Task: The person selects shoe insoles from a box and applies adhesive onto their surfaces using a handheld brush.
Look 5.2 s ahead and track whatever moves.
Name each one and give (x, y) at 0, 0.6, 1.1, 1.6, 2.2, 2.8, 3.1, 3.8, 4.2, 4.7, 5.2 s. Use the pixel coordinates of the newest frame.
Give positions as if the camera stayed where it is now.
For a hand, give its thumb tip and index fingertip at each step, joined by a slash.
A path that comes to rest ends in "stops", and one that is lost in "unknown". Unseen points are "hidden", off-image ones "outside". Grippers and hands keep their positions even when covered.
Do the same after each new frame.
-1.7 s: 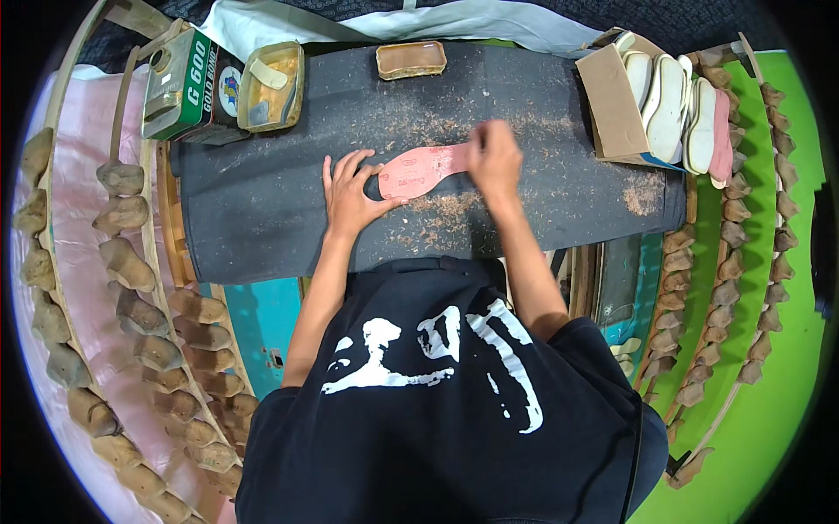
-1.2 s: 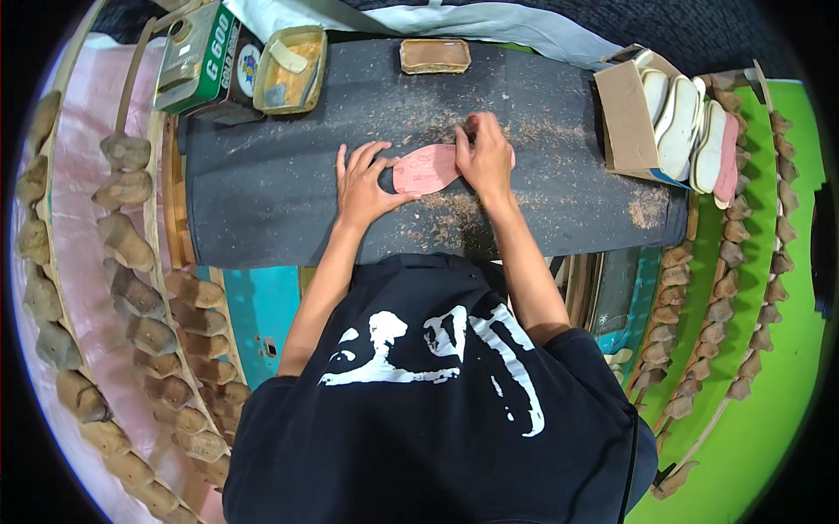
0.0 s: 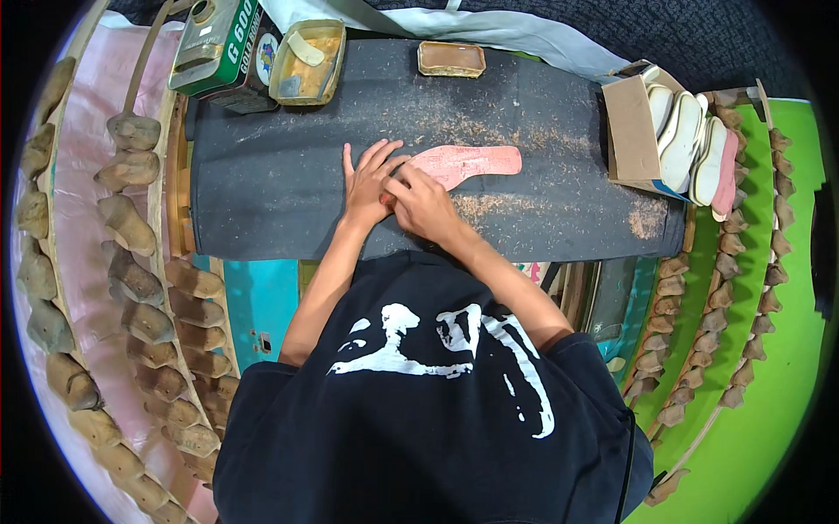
pink and cream insole: (461, 162) (466, 159) (463, 163) (460, 165) (456, 162) (457, 168) (463, 160) (466, 162) (459, 166) (445, 171) (457, 168)
red-handled glue brush: (391, 193) (440, 168) (424, 179) (471, 174) (460, 162) (490, 165) (445, 180) (423, 162) (438, 136) (464, 138) (499, 149)
right hand: (396, 197)/(394, 188) (433, 175)/(433, 165) (419, 190)/(419, 178) (452, 179)/(459, 177) (440, 168)/(451, 160) (468, 166)/(481, 172) (443, 174)/(450, 166) (418, 172)/(427, 149) (419, 157)/(429, 135) (436, 145)/(454, 137) (464, 150)/(480, 151)

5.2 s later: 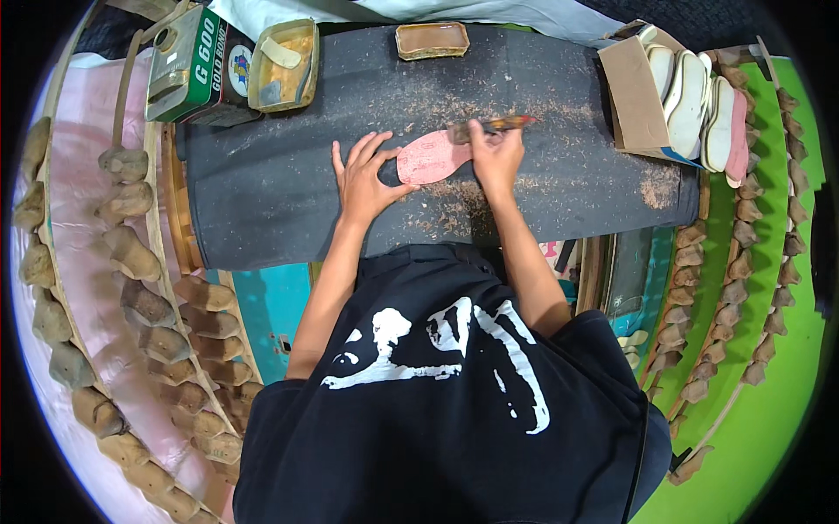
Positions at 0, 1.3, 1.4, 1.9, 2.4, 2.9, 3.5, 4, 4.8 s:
red-handled glue brush: (493, 126) (473, 143) (483, 143) (455, 157) (484, 126) (523, 114) (548, 121) (472, 137) (553, 138)
right hand: (456, 132)/(474, 130) (466, 142)/(476, 142) (471, 141)/(484, 144) (454, 156)/(459, 150) (481, 132)/(484, 125) (500, 116)/(514, 113) (539, 117)/(548, 111) (454, 146)/(465, 137) (535, 133)/(548, 133)

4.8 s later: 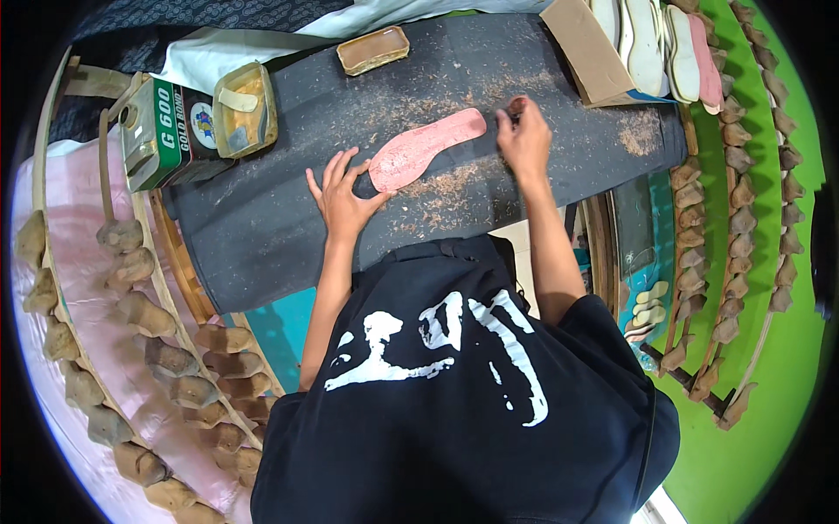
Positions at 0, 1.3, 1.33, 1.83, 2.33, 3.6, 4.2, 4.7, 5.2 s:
pink and cream insole: (426, 143) (427, 143) (426, 143) (420, 147) (427, 139) (460, 131) (454, 136) (421, 165) (423, 164)
red-handled glue brush: (513, 111) (520, 96) (518, 94) (449, 107) (365, 178) (526, 97) (558, 87) (461, 87) (413, 26)
left hand: (390, 194)/(367, 167) (391, 194)/(369, 168) (392, 195)/(370, 168) (391, 195)/(369, 170) (384, 190)/(366, 171) (417, 187)/(394, 141) (422, 187)/(403, 138) (387, 212)/(371, 161) (368, 90)/(340, 62)
right hand: (494, 111)/(506, 108) (500, 96)/(511, 93) (498, 94)/(510, 91) (433, 118)/(444, 113) (367, 181)/(369, 163) (505, 104)/(515, 96) (533, 89)/(540, 88) (443, 101)/(451, 96) (397, 43)/(408, 38)

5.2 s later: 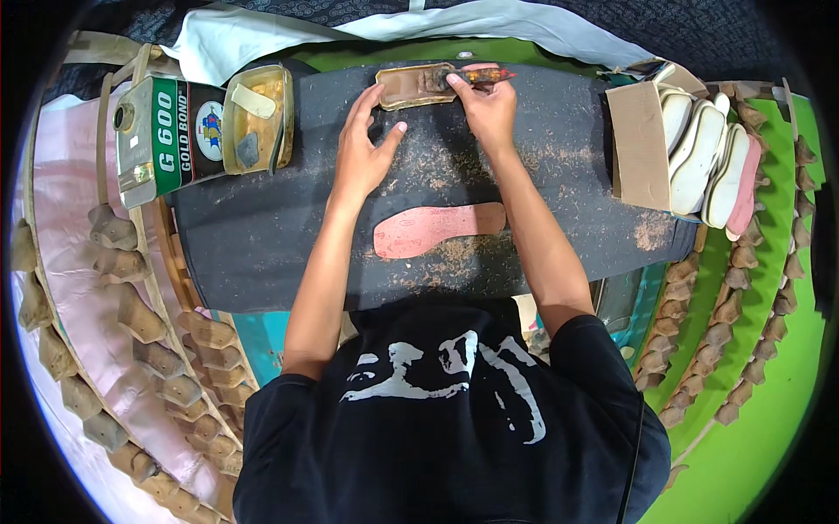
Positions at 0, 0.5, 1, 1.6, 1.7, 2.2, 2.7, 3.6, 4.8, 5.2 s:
pink and cream insole: (439, 225) (439, 225) (438, 221) (434, 258) (432, 276) (399, 332) (394, 381) (398, 394) (378, 404) (379, 415)
left hand: (402, 128)/(380, 87) (373, 184)/(358, 152) (368, 233)/(360, 224) (349, 284)/(354, 275) (351, 294)/(354, 287) (360, 347)/(340, 347) (380, 388)/(374, 379) (387, 389)/(382, 387) (389, 394)/(371, 392) (410, 385)/(401, 380)
right hand: (449, 78)/(462, 74) (466, 90)/(479, 74) (490, 219)/(496, 195) (499, 207)/(492, 206) (485, 214)/(478, 211) (432, 285)/(429, 272) (419, 341)/(413, 337) (430, 380)/(426, 377) (413, 390)/(409, 380) (406, 383)/(399, 375)

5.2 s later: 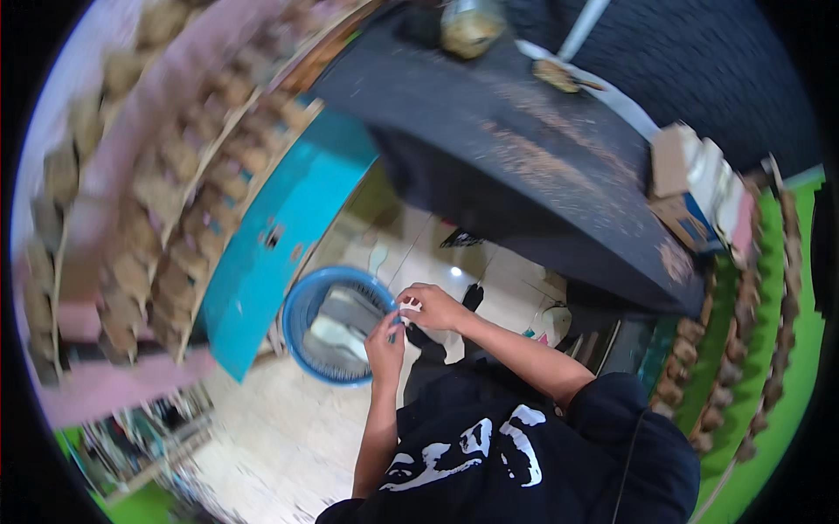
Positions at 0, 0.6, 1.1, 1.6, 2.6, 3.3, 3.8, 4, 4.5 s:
pink and cream insole: (705, 179) (705, 179) (705, 179) (705, 179) (702, 161) (558, 142) (519, 112) (526, 122) (541, 137)
left hand: (400, 327)/(395, 313) (530, 247)/(539, 227) (624, 212)/(634, 203) (698, 169)/(711, 161) (688, 124)/(688, 116) (511, 132)/(513, 130) (502, 98)/(511, 117) (496, 103)/(499, 114) (491, 137)/(491, 121)
right hand: (404, 314)/(400, 302) (564, 257)/(564, 252) (637, 237)/(639, 237) (693, 222)/(704, 218) (702, 196)/(705, 191) (583, 155)/(576, 152) (528, 157)/(539, 137) (535, 161)/(554, 140) (549, 167)/(547, 145)

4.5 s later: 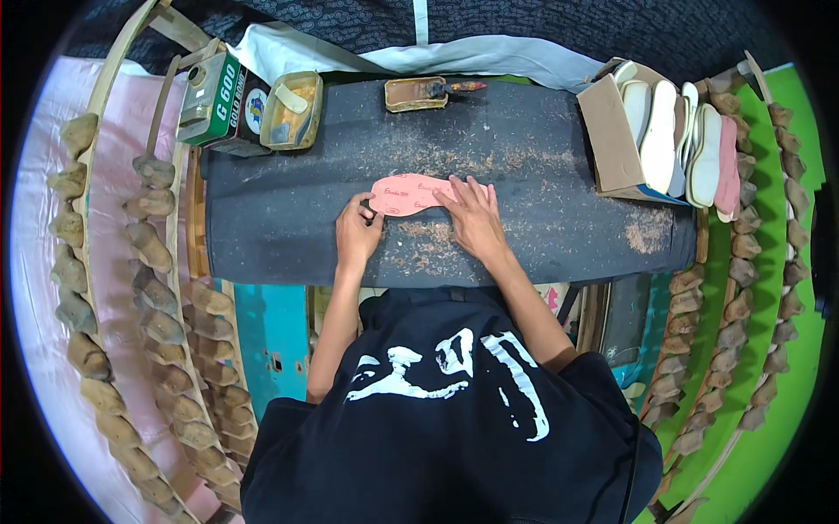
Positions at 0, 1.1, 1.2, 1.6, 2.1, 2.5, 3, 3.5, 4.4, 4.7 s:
red-handled glue brush: (455, 88) (442, 80) (442, 78) (434, 74) (473, 135) (481, 186) (485, 192) (524, 183) (489, 173) (436, 191)
left hand: (381, 217)/(372, 198) (406, 146)/(399, 111) (404, 144)/(400, 111) (401, 146)/(402, 112) (401, 214)/(396, 168) (401, 237)/(387, 195) (404, 239)/(388, 200) (406, 239)/(390, 200) stops
right hand: (456, 215)/(443, 190) (441, 88)/(442, 81) (439, 88)/(440, 82) (438, 80)/(439, 77) (480, 132)/(474, 131) (466, 190)/(475, 184) (472, 195)/(478, 192) (507, 182)/(515, 180) (472, 177)/(481, 176) (442, 198)/(441, 190)

